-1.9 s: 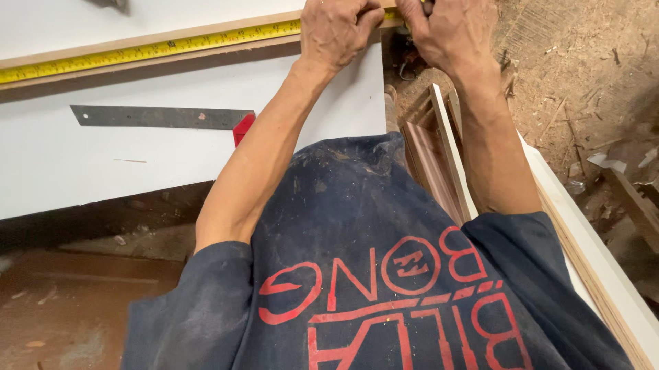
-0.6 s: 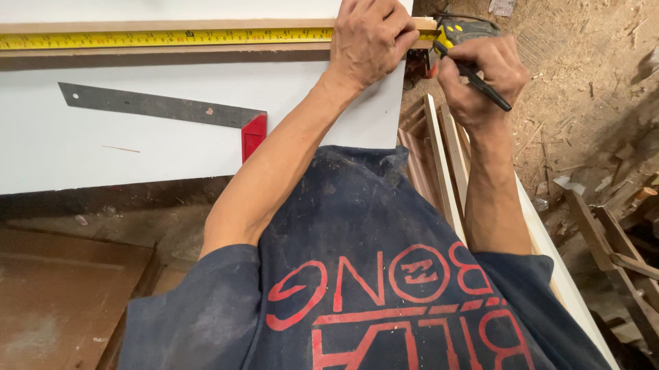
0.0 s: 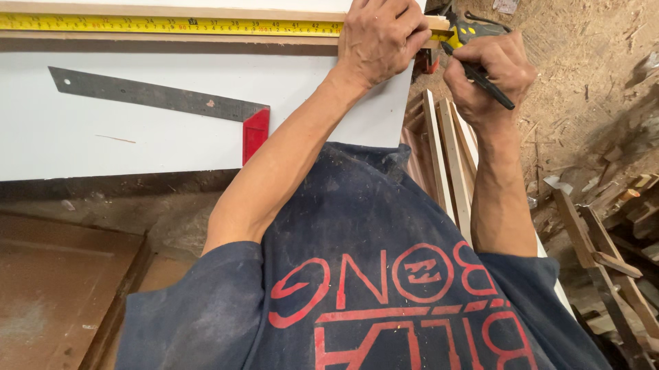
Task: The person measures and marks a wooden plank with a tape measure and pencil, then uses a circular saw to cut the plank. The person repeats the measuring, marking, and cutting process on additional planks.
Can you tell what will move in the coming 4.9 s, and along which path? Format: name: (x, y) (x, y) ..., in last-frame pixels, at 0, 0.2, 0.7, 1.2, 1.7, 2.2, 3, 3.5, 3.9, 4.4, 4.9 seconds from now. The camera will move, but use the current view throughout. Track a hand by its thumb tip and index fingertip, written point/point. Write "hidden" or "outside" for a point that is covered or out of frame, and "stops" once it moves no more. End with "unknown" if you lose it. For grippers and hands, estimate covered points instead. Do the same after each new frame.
long wooden plank: (129, 11) (129, 12) (126, 7) (122, 6) (121, 5) (126, 5) outside outside outside outside outside
black and yellow tape measure: (475, 34) (473, 32) (475, 34) (475, 32) (474, 30) (473, 35) (484, 28) (454, 45) (399, 35) outside outside
black pencil: (480, 79) (480, 79) (482, 78) (483, 75) (485, 73) (486, 74) (496, 16) (440, 30) (397, 40) outside (345, 105)
try square with red handle: (187, 101) (187, 101) (187, 101) (187, 101) (187, 101) (187, 101) (187, 101) (187, 101) (187, 101) (198, 104) (235, 111)
left hand: (428, 30)/(414, 25) (427, 32)/(415, 26) (429, 29)/(416, 25) (429, 28)/(417, 24) (427, 27)/(414, 20) (429, 31)/(416, 23) (432, 12)/outside outside outside (291, 120)/(245, 88) (277, 161)/(253, 138)
right hand: (460, 58)/(461, 60) (463, 60)/(462, 59) (462, 55)/(461, 55) (464, 54)/(464, 53) (464, 48)/(465, 52) (466, 56)/(468, 57) (472, 14)/(487, 3) (427, 49)/(444, 38) (375, 36)/(397, 24) outside (316, 103)/(328, 85)

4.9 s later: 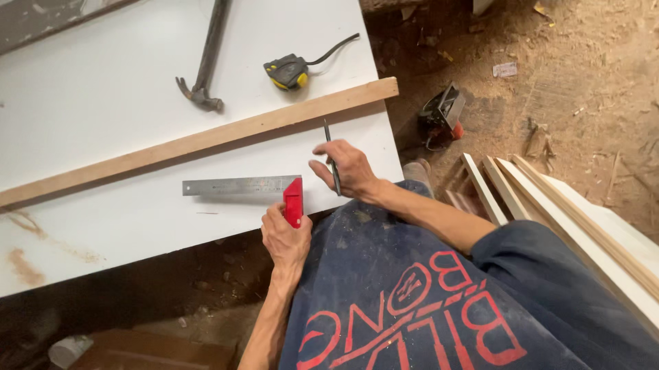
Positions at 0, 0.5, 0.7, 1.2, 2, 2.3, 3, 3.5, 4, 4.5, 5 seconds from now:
long wooden plank: (175, 150) (175, 150) (175, 150) (197, 139) (203, 142) (199, 143) (194, 144) (192, 146) (192, 137) (179, 138) (179, 138)
black pencil: (333, 159) (420, 131) (418, 125) (411, 123) (414, 125) (441, 124) (430, 97) (428, 94) (426, 98) (341, 133) (308, 134)
try square with red handle: (263, 186) (396, 51) (406, 50) (403, 45) (397, 49) (397, 50) (393, 51) (392, 52) (387, 47) (266, 130) (249, 142)
left hand: (304, 216)/(283, 204) (372, 130)/(380, 111) (373, 124)/(384, 100) (373, 121)/(392, 86) (373, 123)/(390, 88) (372, 122)/(390, 88) (369, 124)/(389, 89) (369, 123)/(388, 89) (368, 118)/(384, 86) (325, 152)/(315, 139) (322, 157)/(317, 147)
right hand: (312, 164)/(317, 151) (398, 115)/(409, 113) (397, 110)/(410, 111) (395, 106)/(407, 108) (395, 108)/(408, 109) (434, 107)/(434, 99) (422, 90)/(424, 84) (421, 89)/(423, 84) (400, 99)/(410, 108) (325, 149)/(342, 146) (325, 149)/(327, 133)

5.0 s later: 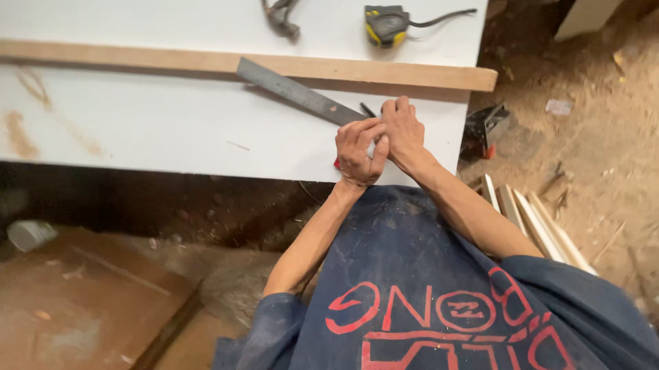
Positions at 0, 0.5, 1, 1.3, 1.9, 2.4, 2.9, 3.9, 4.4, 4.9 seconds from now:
long wooden plank: (227, 63) (227, 63) (227, 63) (227, 63) (227, 63) (230, 78) (241, 76) (264, 47) (256, 54) (254, 59)
black pencil: (369, 112) (354, 139) (354, 139) (354, 139) (354, 139) (354, 139) hidden hidden hidden hidden
try square with red handle: (314, 103) (368, 152) stops
red and gray circular saw: (485, 131) (485, 131) (485, 131) (474, 139) (503, 178) (526, 226) (539, 199) (510, 191) (523, 192) (525, 185)
left hand: (384, 138)/(382, 127) (517, 178)/(517, 169) (489, 175)/(480, 172) (461, 176)/(453, 173) (486, 172)/(497, 167) (392, 106)/(404, 77) (406, 98)/(407, 81) (411, 99)/(414, 84) (403, 100)/(411, 80) (407, 101)/(409, 81)
right hand: (380, 132)/(387, 116) (500, 158)/(499, 162) (431, 159)/(429, 158) (427, 162)/(428, 160) (488, 175)/(485, 179) (476, 234)/(484, 231) (445, 199)/(463, 185) (426, 191)/(444, 165) (425, 189)/(453, 166) (422, 188)/(443, 162)

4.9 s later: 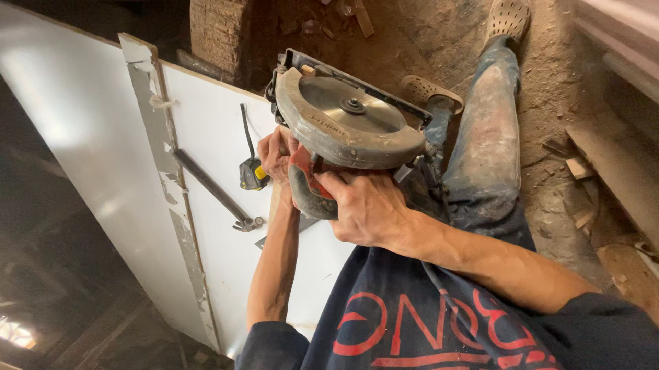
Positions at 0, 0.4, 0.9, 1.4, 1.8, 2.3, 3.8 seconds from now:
long wooden plank: (275, 200) (274, 199) (273, 200) (294, 143) (295, 141) (288, 221) (284, 239)
red and gray circular saw: (345, 132) (346, 129) (344, 126) (343, 122) (342, 120) (341, 120) (336, 116)
left hand: (298, 132)/(281, 126) (300, 133)/(283, 126) (302, 136)/(283, 130) (308, 152)/(282, 128) (307, 154)/(284, 129) (307, 157)/(302, 138) (325, 170)/(304, 132)
right hand: (333, 216)/(322, 176) (330, 215)/(319, 172) (332, 213)/(320, 173) (333, 215)/(321, 172) (333, 214)/(321, 173) (335, 210)/(319, 170) (324, 202)/(312, 170)

